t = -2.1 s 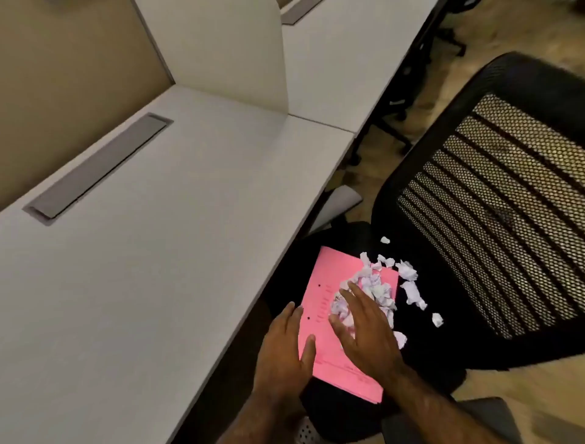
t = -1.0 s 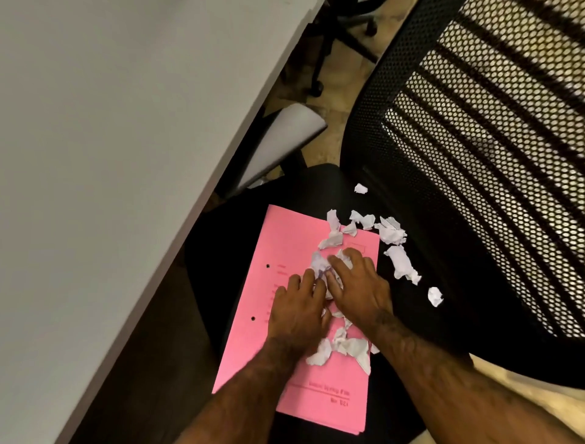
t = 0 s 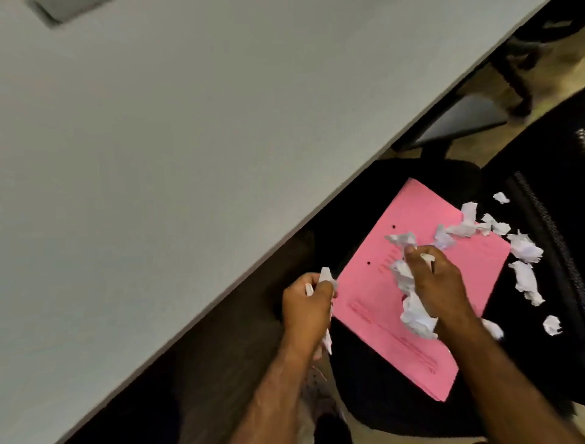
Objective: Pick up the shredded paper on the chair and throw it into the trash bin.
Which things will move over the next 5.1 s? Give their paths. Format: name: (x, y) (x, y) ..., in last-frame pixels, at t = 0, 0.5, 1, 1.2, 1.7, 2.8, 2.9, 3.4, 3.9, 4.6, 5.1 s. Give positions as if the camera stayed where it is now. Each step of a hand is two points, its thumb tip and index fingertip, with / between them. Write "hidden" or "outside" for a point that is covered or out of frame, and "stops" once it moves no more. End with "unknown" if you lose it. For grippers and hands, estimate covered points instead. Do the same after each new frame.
handful of white paper scraps: (323, 288) outside outside outside outside hidden hidden hidden hidden hidden hidden
handful of white paper scraps: (409, 288) (177, 441) outside outside outside hidden hidden hidden hidden hidden hidden
bunch of torn white paper: (485, 302) (485, 302) (485, 302) (485, 302) (485, 302) (485, 302) (485, 302) (485, 302) (504, 256) (451, 255) (445, 268)
bunch of crumpled white paper: (525, 265) (525, 265) (525, 265) (525, 265) (525, 265) (525, 265) (525, 265) (527, 273) (529, 282) (500, 309) (512, 304)
left hand: (330, 287)/(335, 292) outside outside outside outside (451, 378)/(420, 298) (469, 367)/(442, 285) (473, 323)/(461, 255) (478, 279)/(482, 225) (433, 266)/(428, 254) (442, 243)/(423, 262)
right hand: (410, 246)/(405, 260) (165, 401)/(169, 426) outside outside outside (472, 288)/(497, 263) (497, 277)/(522, 255) (498, 241)/(516, 220) (511, 267)/(517, 265) (463, 329)/(472, 300) (493, 285)/(499, 299)

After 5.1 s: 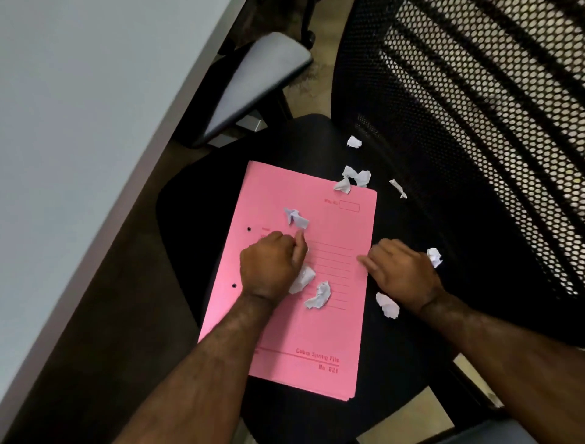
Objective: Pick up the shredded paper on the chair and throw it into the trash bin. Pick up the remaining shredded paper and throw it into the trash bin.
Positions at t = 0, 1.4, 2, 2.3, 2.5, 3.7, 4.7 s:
bunch of torn white paper: (294, 273) outside outside hidden hidden hidden hidden
bunch of crumpled white paper: (388, 262) outside outside hidden hidden hidden hidden
few white paper bits: (388, 306) (388, 306) (388, 306) (388, 306) (388, 306) (388, 306) (384, 265)
left hand: (298, 232)/(288, 261) outside outside outside outside (346, 306)/(314, 252) (339, 257)/(319, 256)
right hand: (364, 252)/(378, 261) outside outside outside outside (388, 265)/(419, 240) (376, 270)/(383, 263)

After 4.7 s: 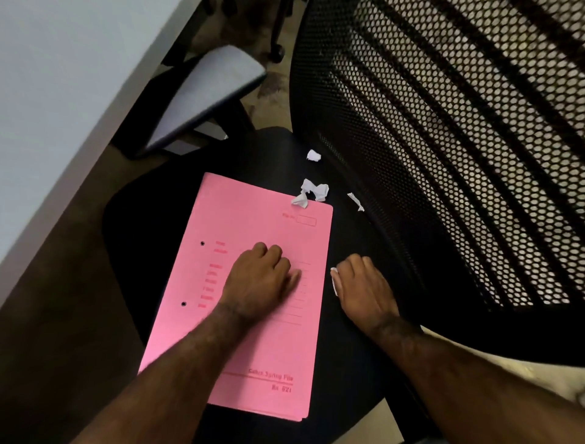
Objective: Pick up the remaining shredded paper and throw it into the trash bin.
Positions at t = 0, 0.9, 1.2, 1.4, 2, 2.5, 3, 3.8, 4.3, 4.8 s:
small white paper scraps: (311, 191) (322, 181) (326, 180) (328, 182) (311, 171) (257, 223) (211, 266) outside outside outside
few white paper bits: (338, 279) (334, 215) (338, 211) (340, 209) (332, 204) (329, 206) (336, 221) outside outside outside
left hand: (297, 271)/(277, 271) (334, 185)/(317, 153) (333, 176)/(324, 165) (333, 175)/(324, 169) (312, 157)/(298, 168) (259, 205)/(252, 224) (211, 246)/(207, 266) outside outside outside
right hand: (336, 283)/(342, 275) (333, 207)/(346, 184) (334, 205)/(356, 190) (334, 206)/(358, 193) (333, 207)/(337, 207) (331, 204)/(340, 203) (344, 200)/(356, 210) outside outside outside

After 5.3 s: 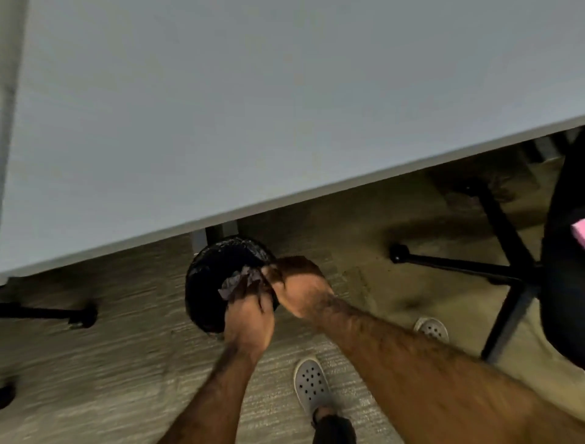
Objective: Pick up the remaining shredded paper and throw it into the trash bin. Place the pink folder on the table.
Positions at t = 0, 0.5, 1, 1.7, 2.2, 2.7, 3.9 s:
pink folder: (580, 233) (580, 233) (580, 233) outside outside outside outside
left hand: (261, 289)/(257, 279) (473, 247)/(458, 221) outside outside outside outside outside
right hand: (266, 267)/(273, 273) (513, 225)/(507, 216) outside outside outside outside outside

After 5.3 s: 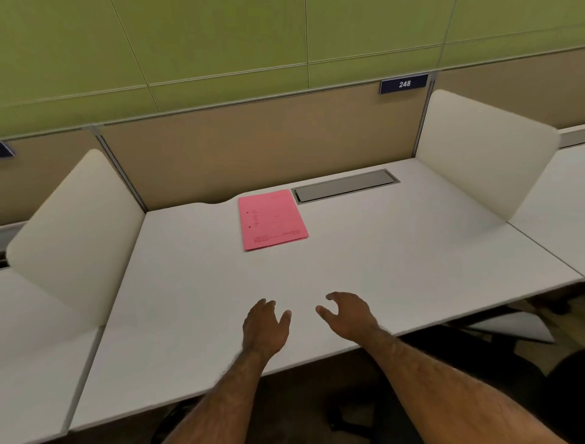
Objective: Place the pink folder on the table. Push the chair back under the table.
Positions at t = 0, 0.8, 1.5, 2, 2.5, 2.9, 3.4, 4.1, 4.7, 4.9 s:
black mesh-back office chair: (512, 385) (512, 385) outside outside outside outside hidden outside outside outside
left hand: (287, 309)/(271, 300) outside/(328, 435) outside outside unknown
right hand: (318, 307)/(328, 296) outside/(421, 436) outside outside outside outside outside outside (555, 405)/(540, 401) (511, 364)/(532, 396)

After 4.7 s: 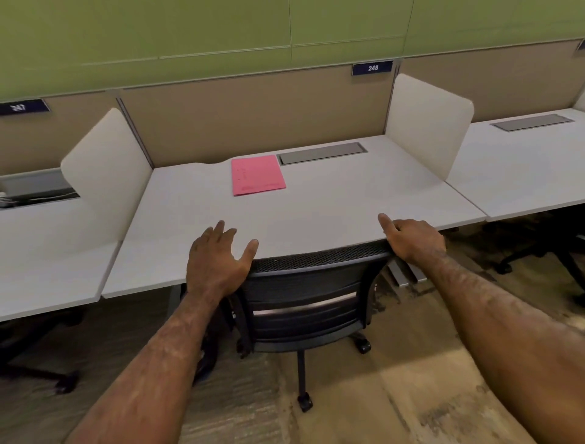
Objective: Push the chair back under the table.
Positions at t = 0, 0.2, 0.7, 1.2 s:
black mesh-back office chair: (306, 307) (304, 288) (304, 259) (303, 261)
left hand: (252, 242)/(233, 229) (246, 227)/(228, 218) (231, 211)/(218, 210) (241, 207)/(227, 230)
right hand: (379, 216)/(390, 236) (368, 206)/(384, 231) (352, 189)/(364, 212) (332, 187)/(349, 200)

